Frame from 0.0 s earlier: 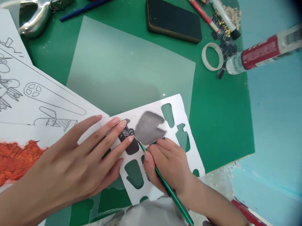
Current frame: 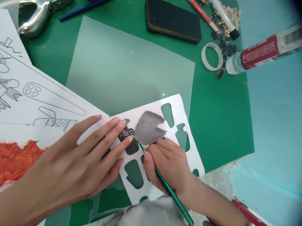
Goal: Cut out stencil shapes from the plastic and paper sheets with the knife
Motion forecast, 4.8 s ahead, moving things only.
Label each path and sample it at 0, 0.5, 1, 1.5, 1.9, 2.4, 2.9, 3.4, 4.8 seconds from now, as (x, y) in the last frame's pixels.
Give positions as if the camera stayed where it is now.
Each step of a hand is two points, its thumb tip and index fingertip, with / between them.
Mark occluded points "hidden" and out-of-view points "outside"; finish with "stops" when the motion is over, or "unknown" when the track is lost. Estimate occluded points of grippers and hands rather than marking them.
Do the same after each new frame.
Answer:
green craft knife: (165, 183) (175, 192) (166, 195) (167, 192) (168, 191) (167, 190) (170, 192) stops
right hand: (147, 148)/(149, 166) (155, 171)/(150, 173) (138, 188)/(139, 170) (140, 185)/(140, 166) (141, 185)/(138, 164) (136, 184)/(138, 165) (143, 186)/(140, 165) (147, 187)/(140, 165) (144, 187)/(138, 164)

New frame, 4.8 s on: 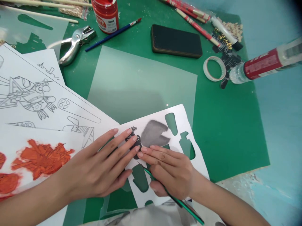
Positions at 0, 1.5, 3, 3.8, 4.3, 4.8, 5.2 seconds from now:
green craft knife: (172, 196) (172, 182) (174, 182) (175, 183) (171, 189) stops
right hand: (149, 190)/(144, 168) (153, 151)/(155, 167) (152, 154)/(158, 167) (153, 154)/(160, 168) (154, 157)/(157, 175) stops

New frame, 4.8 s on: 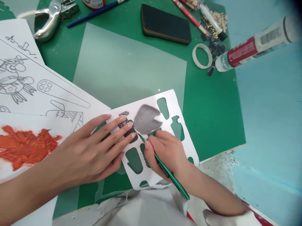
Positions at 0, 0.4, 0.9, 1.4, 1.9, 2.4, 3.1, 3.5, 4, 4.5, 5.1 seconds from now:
green craft knife: (163, 166) (163, 168) (163, 170) (162, 173) (161, 176) (169, 175) (171, 122) (163, 139) (159, 143) (162, 147) (197, 87)
left hand: (125, 150)/(135, 133) (124, 149)/(135, 133) (124, 149)/(135, 133) (125, 151)/(135, 133) (124, 149)/(135, 134) (124, 150)/(135, 135) (124, 157)/(134, 135) (123, 159)/(134, 136) (122, 158)/(133, 137) (123, 156)/(134, 136) (124, 154)/(134, 134)
right hand: (148, 140)/(151, 157) (148, 141)/(151, 158) (148, 143)/(152, 160) (148, 144)/(152, 163) (149, 146)/(153, 166) (153, 145)/(157, 165) (140, 111)/(150, 125) (139, 119)/(144, 136) (136, 120)/(141, 136) (137, 123)/(144, 138) (141, 80)/(138, 90)

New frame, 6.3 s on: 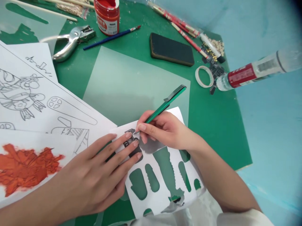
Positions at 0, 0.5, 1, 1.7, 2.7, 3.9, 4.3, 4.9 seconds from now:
green craft knife: (160, 110) (161, 110) (159, 108) (161, 107) (183, 114) (179, 142) (184, 149) (233, 149)
white paper stencil sheet with cut-outs: (163, 164) (163, 164) (163, 164) (163, 164) (163, 164) (164, 163) (164, 180) hidden
left hand: (129, 171)/(139, 153) (129, 172)/(139, 154) (127, 173)/(139, 154) (126, 172)/(139, 154) (122, 171)/(106, 189) outside/(153, 219) outside unknown
right hand: (130, 129)/(140, 137) (130, 130)/(144, 141) (126, 129)/(140, 137) (128, 125)/(142, 139) (158, 99)/(152, 127) (162, 142)/(157, 140) (170, 142)/(163, 140) (230, 135)/(180, 141)

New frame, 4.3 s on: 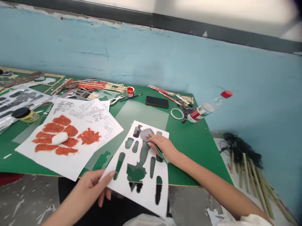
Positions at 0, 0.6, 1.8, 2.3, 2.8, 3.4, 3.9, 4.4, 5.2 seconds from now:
green craft knife: (158, 150) (173, 142) (160, 141) (160, 142) stops
white paper stencil sheet with cut-outs: (142, 162) hidden (128, 158) stops
right hand: (149, 143)/(146, 143) (165, 132)/(153, 141) (147, 132)/(150, 141) (147, 132)/(150, 141) (147, 133)/(150, 142) stops

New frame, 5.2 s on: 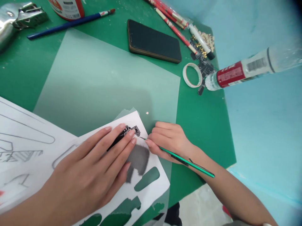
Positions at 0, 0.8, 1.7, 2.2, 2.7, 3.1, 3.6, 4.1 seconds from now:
green craft knife: (177, 157) (180, 146) (180, 132) (180, 133) (181, 132) (181, 132) (205, 146) (194, 160)
white paper stencil sheet with cut-outs: (112, 183) (112, 183) (112, 183) (112, 183) (112, 183) (112, 183) (92, 185) (69, 154)
left hand: (129, 163)/(135, 139) (127, 162)/(135, 139) (127, 165)/(136, 141) (124, 171)/(134, 145) (120, 175)/(136, 149) (118, 176)/(135, 151) (126, 169)/(141, 151) (127, 179)/(141, 160)
right hand: (143, 140)/(152, 148) (142, 139)/(155, 144) (144, 139)/(160, 134) (144, 143)/(157, 134) (147, 144)/(157, 133) (147, 145)/(156, 133) (170, 149)/(169, 153) (155, 152)/(166, 161)

